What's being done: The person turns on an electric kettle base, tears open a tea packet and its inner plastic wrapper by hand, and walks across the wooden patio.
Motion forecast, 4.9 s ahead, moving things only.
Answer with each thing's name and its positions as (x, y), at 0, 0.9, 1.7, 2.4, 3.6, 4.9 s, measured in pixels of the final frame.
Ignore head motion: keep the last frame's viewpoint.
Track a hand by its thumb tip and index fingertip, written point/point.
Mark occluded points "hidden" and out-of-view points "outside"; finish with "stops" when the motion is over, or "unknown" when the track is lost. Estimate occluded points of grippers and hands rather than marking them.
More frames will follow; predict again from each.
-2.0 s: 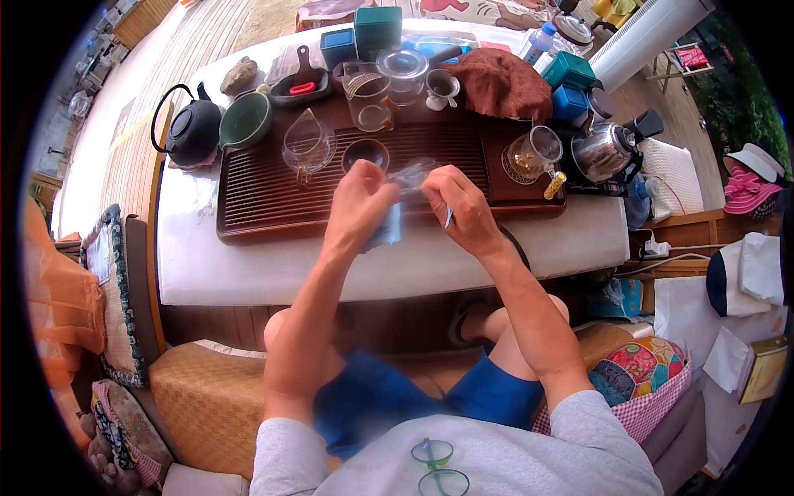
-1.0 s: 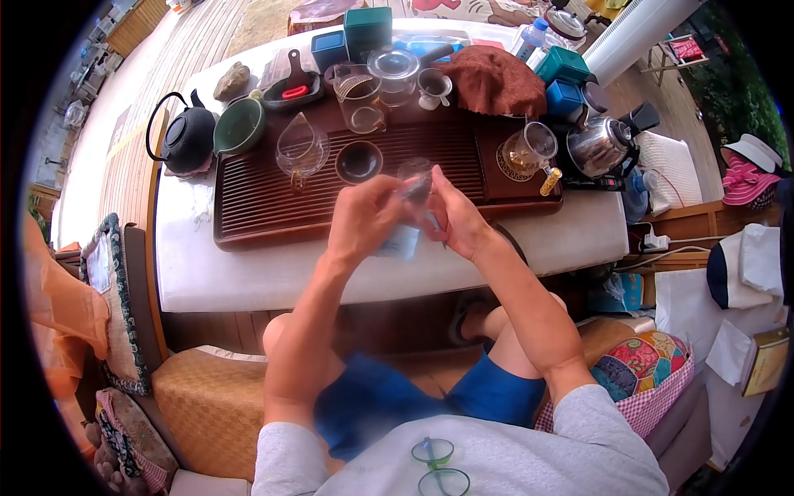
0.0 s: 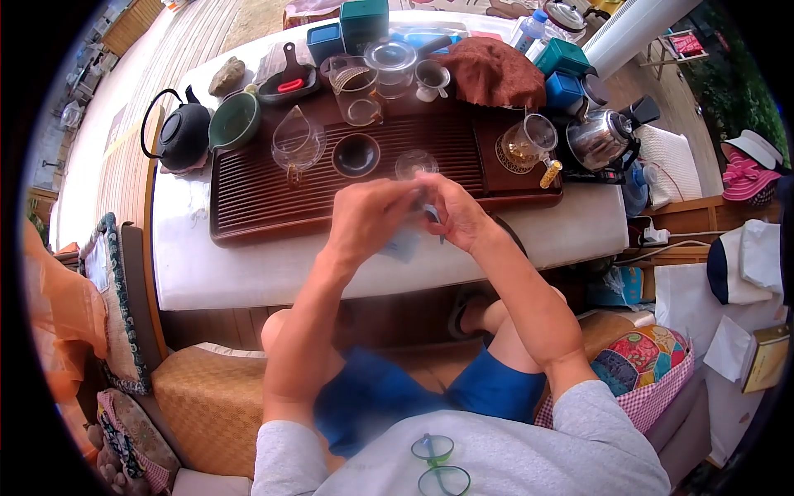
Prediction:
clear plastic inner tea wrapper: (421, 196) (426, 188) (498, 146) (556, 130) (544, 130) (554, 131)
small blue torn packet strip: (433, 217) hidden (488, 198) hidden hidden hidden
left hand: (409, 196)/(412, 183) (426, 200)/(423, 166) (434, 170)/(440, 151) (433, 190)/(435, 172) (426, 195)/(428, 174) (436, 191)/(436, 180)
right hand: (423, 168)/(414, 188) (441, 163)/(425, 172) (519, 133)/(503, 145) (552, 121)/(560, 117) (556, 130)/(558, 129) (575, 138)/(573, 132)

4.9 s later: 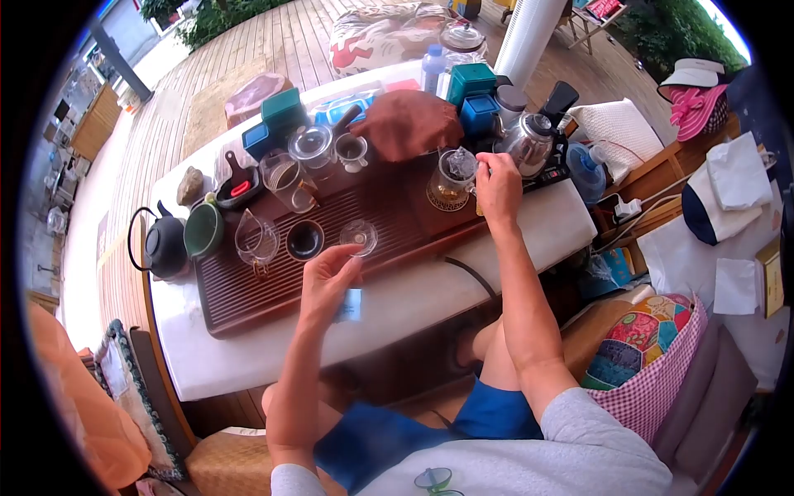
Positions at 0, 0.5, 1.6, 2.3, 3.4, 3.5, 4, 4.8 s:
light blue tea packet: (350, 305) (445, 182) (445, 190) (433, 189) (447, 187) (452, 189) (446, 188) (362, 294)
clear plastic inner tea wrapper: (462, 164) (466, 164) (469, 158) (462, 158) (464, 161) (466, 160) (452, 158) (386, 230)
left hand: (362, 258)/(362, 248) (457, 148)/(456, 161) (452, 156)/(442, 160) (438, 157)/(439, 165) (454, 163)/(451, 170) (460, 162)/(457, 173) (449, 154)/(444, 158) (371, 245)/(379, 248)
right hand: (484, 162)/(480, 157) (486, 158)/(483, 154) (488, 159)/(489, 153) (482, 157)/(484, 153) (476, 156)/(479, 159) (481, 154)/(482, 155) (501, 157)/(501, 149) (443, 166)/(435, 145)

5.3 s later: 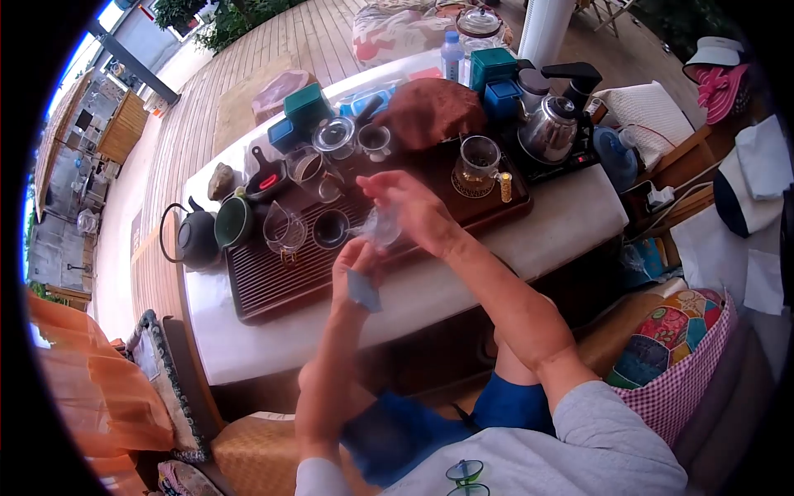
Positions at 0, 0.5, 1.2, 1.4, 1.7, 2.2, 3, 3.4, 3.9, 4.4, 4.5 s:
light blue tea packet: (363, 291) (358, 295) (354, 289) (343, 287) (338, 280) (339, 263) (353, 249) (352, 274) (355, 280) (230, 330) (169, 326)
clear plastic inner tea wrapper: (380, 227) (364, 240) (348, 272) (361, 288) (352, 306) (358, 288) (368, 255) (365, 291) hidden hidden hidden
small blue torn packet strip: (411, 203) (375, 227) (357, 278) (372, 298) (362, 319) (369, 299) (380, 248) hidden hidden hidden hidden
left hand: (367, 244)/(370, 241) (364, 252)/(366, 251) (327, 251)/(344, 257) (308, 254)/(328, 263) (302, 253)/(320, 262) (339, 263)/(348, 236) (353, 259)/(340, 235) (354, 286)/(347, 257) (348, 288)/(355, 265) (228, 371)/(242, 293) (165, 373)/(183, 286)
right hand: (392, 189)/(372, 178) (363, 232)/(357, 218) (355, 257)/(347, 255) (357, 281)/(353, 283) (352, 305)/(338, 304) (357, 282)/(349, 277) (362, 247)/(363, 241) (373, 287)/(356, 277) (364, 292)/(353, 284) (220, 370)/(220, 365) (158, 368)/(161, 361)

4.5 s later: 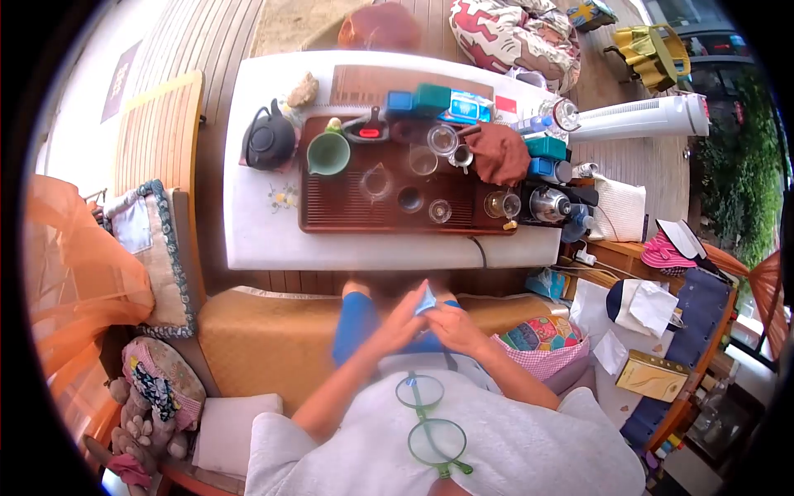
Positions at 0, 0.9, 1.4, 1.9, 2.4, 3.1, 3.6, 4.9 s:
light blue tea packet: (427, 301) (248, 336) (118, 320) (85, 255) (112, 60) (232, 0) outside outside
left hand: (420, 320)/(426, 280) (255, 371)/(228, 315) (118, 324)/(117, 322) (85, 253)/(90, 258) (107, 64)/(115, 68) (157, 24)/(157, 28) outside outside
right hand: (427, 321)/(423, 317) (246, 346)/(247, 332) (116, 321)/(116, 317) (79, 252)/(82, 251) (117, 48)/(118, 56) outside/(240, 3) outside outside

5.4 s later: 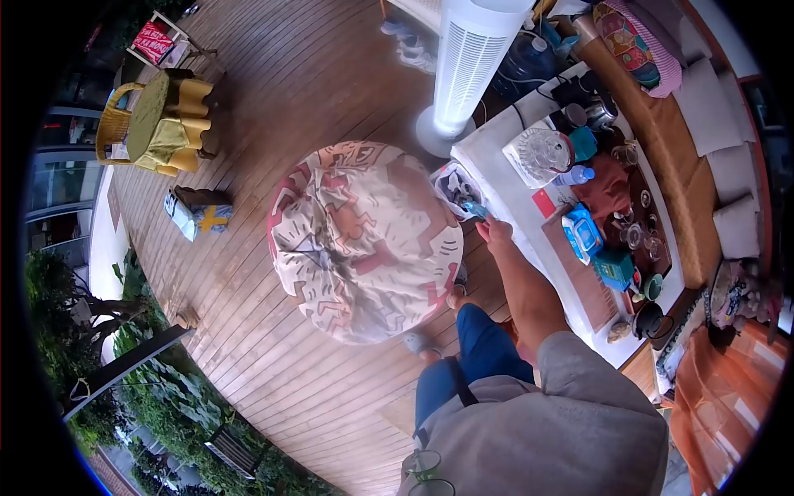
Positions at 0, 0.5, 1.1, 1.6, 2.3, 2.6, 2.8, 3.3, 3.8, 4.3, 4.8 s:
left hand: (399, 441)/(402, 440) (402, 450)/(406, 448) (331, 466)/(334, 462) (332, 462)/(336, 460) (225, 393)/(228, 392) (199, 356)/(205, 356) (162, 305)/(164, 306) (155, 221)/(156, 221) (181, 110)/(181, 112) outside unknown
right hand: (486, 216)/(487, 220) (491, 311)/(490, 311) (404, 403)/(406, 403) (361, 398)/(364, 401) (245, 344)/(249, 345) (219, 334)/(222, 335) (213, 325)/(217, 326) (225, 253)/(229, 248) (244, 152)/(242, 156) (272, 69)/(272, 73) (334, 1)/(335, 3)

